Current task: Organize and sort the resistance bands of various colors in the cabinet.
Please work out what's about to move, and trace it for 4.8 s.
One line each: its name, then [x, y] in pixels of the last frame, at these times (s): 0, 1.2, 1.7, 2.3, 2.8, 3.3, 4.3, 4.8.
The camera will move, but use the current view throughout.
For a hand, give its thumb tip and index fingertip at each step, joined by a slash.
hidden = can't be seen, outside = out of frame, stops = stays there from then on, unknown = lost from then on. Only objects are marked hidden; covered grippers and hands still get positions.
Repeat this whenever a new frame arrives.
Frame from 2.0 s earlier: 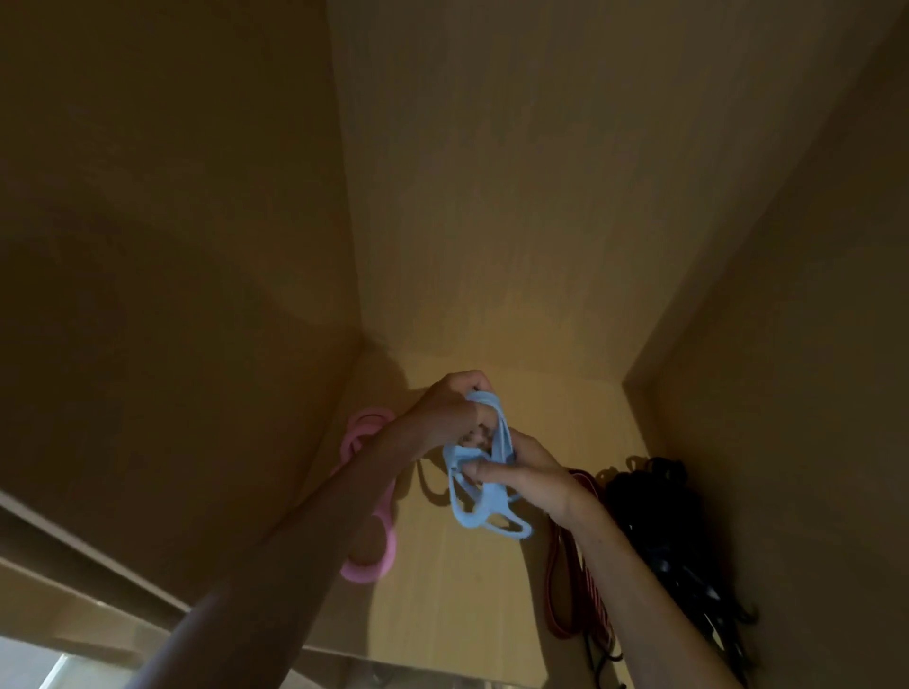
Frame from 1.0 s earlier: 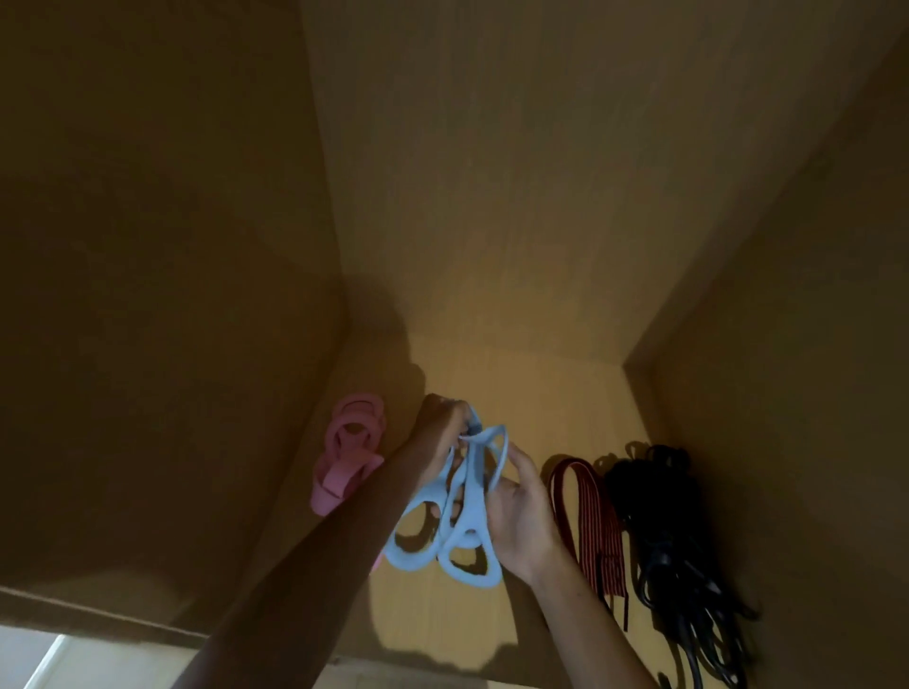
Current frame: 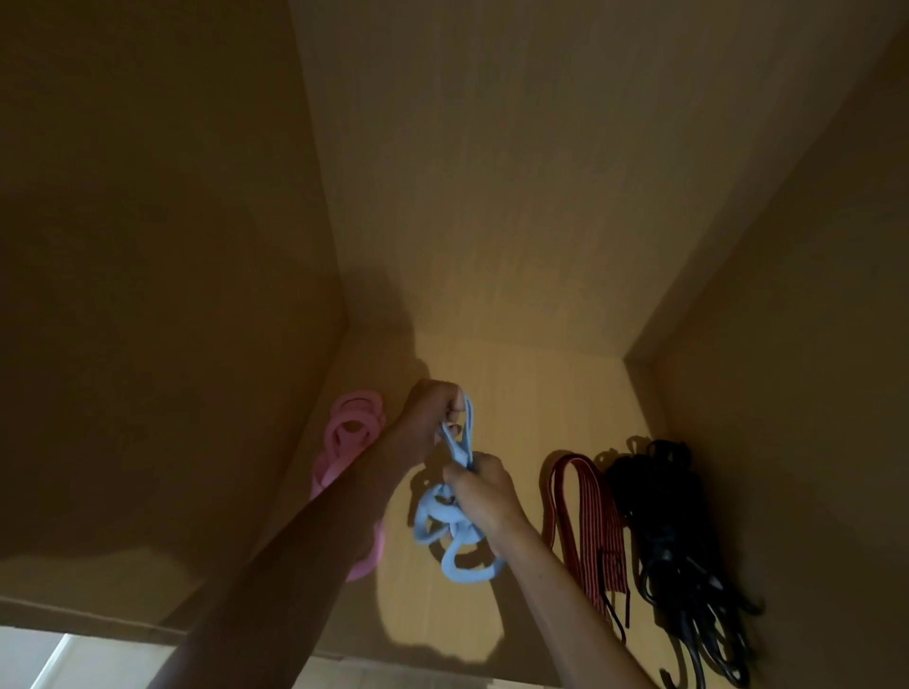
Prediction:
light blue resistance bands: [454, 504] [442, 521] stops
pink resistance bands: [348, 455] [348, 497] [323, 501] [321, 484] [301, 447] [328, 439] [330, 420] [317, 434]
left hand: [467, 403]/[457, 405] [385, 399]/[383, 398] unknown
right hand: [446, 470]/[451, 481] [440, 442]/[436, 431] [320, 496]/[341, 461] [343, 443]/[330, 462] [334, 394]/[321, 383] [363, 365]/[345, 364] [351, 337]/[338, 316] [371, 323]/[355, 321]

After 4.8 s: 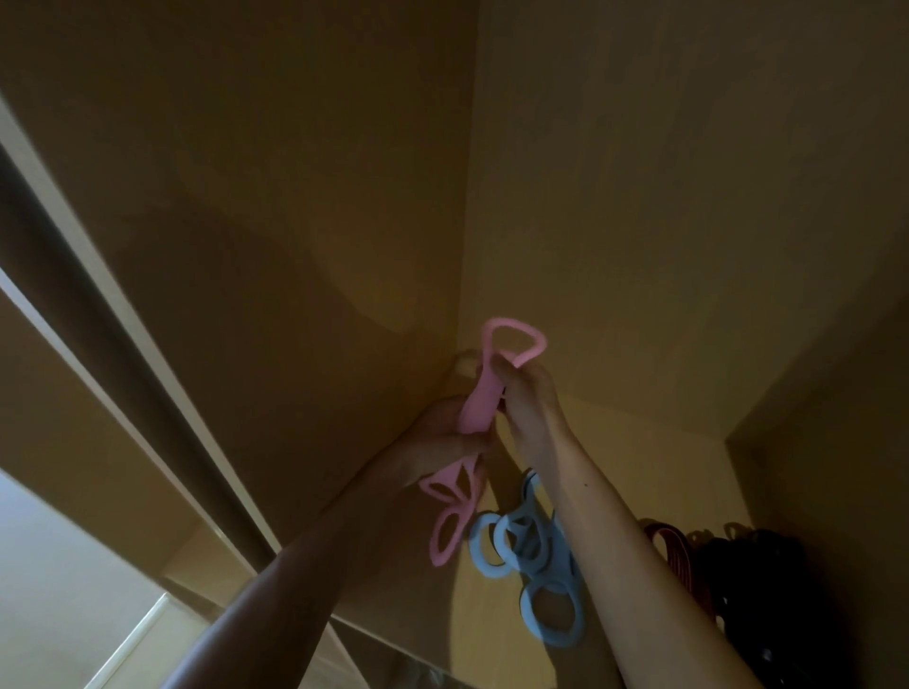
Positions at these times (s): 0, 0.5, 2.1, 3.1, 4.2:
pink resistance bands: [474, 423] [447, 443] [402, 499] [429, 494] [411, 491]
bundle of black hooked bands: [770, 605] [770, 605] [770, 605] [770, 605] [783, 630]
left hand: [492, 443]/[501, 420] [478, 416]/[484, 403] [434, 425]/[440, 424] [441, 471]/[442, 447] [704, 564]/[702, 551]
right hand: [495, 358]/[481, 355] [472, 422]/[471, 384] [393, 450]/[398, 454] [450, 479]/[455, 489] [732, 610]/[818, 627]

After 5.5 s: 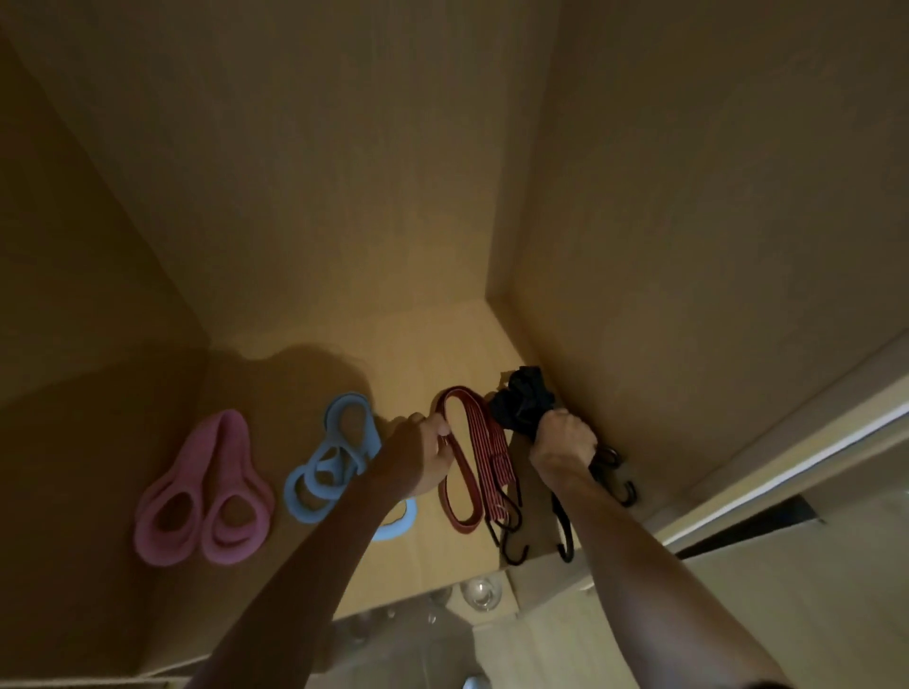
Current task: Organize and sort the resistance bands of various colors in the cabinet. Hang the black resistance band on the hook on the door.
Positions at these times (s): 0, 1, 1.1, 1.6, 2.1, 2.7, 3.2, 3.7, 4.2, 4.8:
bundle of black hooked bands: [544, 433] [560, 496] [565, 502] [570, 506] outside outside outside outside outside outside
left hand: [445, 441]/[446, 425] [420, 503]/[424, 476] [422, 504]/[424, 476] [425, 500]/[430, 479] [615, 579]/[615, 576] outside outside outside outside outside
right hand: [547, 441]/[559, 425] [575, 501]/[586, 487] [577, 506]/[582, 496] [579, 508]/[587, 492] outside outside outside outside outside outside

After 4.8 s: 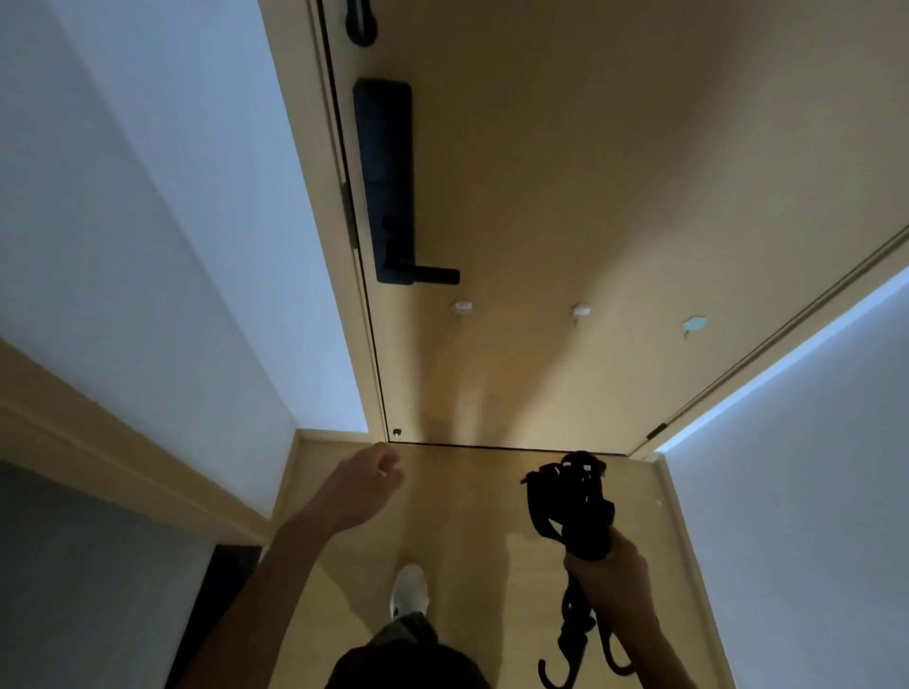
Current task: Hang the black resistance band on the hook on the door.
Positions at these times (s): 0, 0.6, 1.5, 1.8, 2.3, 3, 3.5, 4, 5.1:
bundle of black hooked bands: [578, 526] [536, 300] [544, 130] [532, 127] [516, 119] [496, 120] [495, 107] [492, 91] [487, 101]
single black hooked band: hidden hidden hidden hidden [580, 104] [594, 90] [599, 78] [608, 69] [607, 57]
left hand: [401, 468]/[399, 465] [515, 303]/[523, 296] [552, 114]/[551, 93] [533, 113]/[547, 94] [525, 112]/[542, 79] [524, 105]/[524, 112] [524, 86]/[531, 96] [522, 73]/[530, 67] [512, 81]/[525, 72]
right hand: [571, 563]/[574, 542] [528, 328]/[535, 321] [516, 156]/[541, 114] [542, 139]/[522, 124] [561, 94]/[548, 80] [565, 84]/[561, 68] [583, 65]/[580, 73] [596, 60]/[585, 54] [591, 46]/[572, 59]

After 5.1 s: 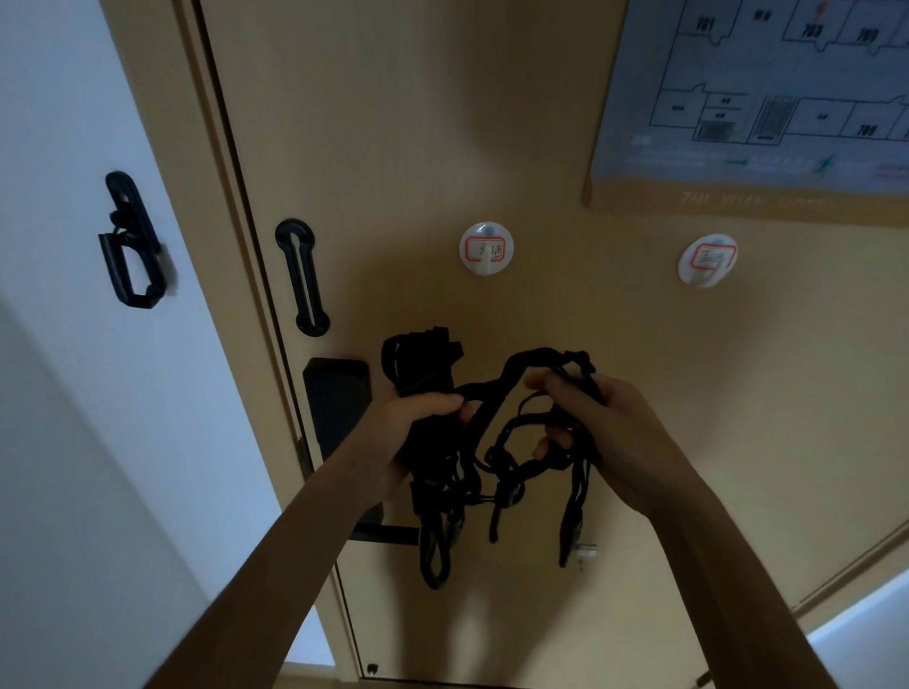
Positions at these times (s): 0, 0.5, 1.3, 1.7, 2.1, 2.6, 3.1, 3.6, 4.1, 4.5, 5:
bundle of black hooked bands: [430, 426] [412, 414] [454, 437] [433, 438] [419, 431] [430, 447] [453, 454] [458, 445] [408, 410] [396, 423] [406, 404]
single black hooked band: [565, 389] [603, 362] [569, 378] [570, 375] [555, 398] [551, 363] [541, 372] [554, 381] [598, 392] [636, 403] [488, 510]
left hand: [461, 401]/[473, 397] [438, 377]/[453, 383] [491, 445]/[497, 425] [459, 409]/[474, 405] [446, 403]/[458, 397] [468, 425]/[488, 425] [488, 433]/[510, 422] [497, 409]/[507, 421] [422, 372]/[433, 375] [396, 390]/[399, 379] [418, 369]/[412, 351]
right hand: [546, 379]/[527, 386] [607, 343]/[590, 354] [548, 358]/[512, 371] [565, 365]/[548, 390] [510, 404]/[504, 442] [543, 343]/[512, 367] [526, 355]/[502, 399] [538, 354]/[511, 405] [591, 371]/[547, 375] [625, 354]/[639, 396] [463, 501]/[457, 485]

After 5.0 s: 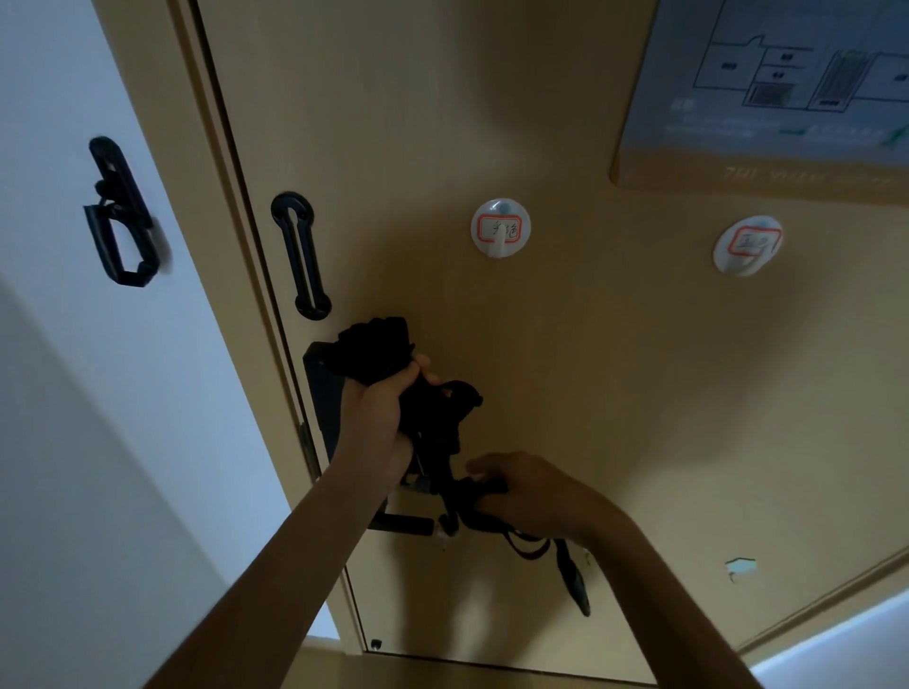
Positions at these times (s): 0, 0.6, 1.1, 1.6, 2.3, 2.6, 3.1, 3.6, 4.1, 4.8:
bundle of black hooked bands: [409, 395] [405, 394] [401, 398] [452, 350] [447, 240] [452, 184] [475, 116] outside outside hidden
single black hooked band: [494, 509] [499, 548] [535, 413] [537, 298] [609, 134] [603, 56] outside outside outside hidden
left hand: [422, 359]/[417, 339] [424, 372]/[423, 347] [439, 392]/[422, 385] [499, 317]/[515, 317] [498, 158]/[522, 178] [521, 109]/[538, 119] outside/[581, 62] outside outside unknown
right hand: [468, 498]/[462, 480] [484, 540]/[490, 566] [539, 391]/[501, 387] [518, 273]/[519, 280] [586, 157]/[568, 183] [565, 40]/[618, 95] outside outside outside unknown

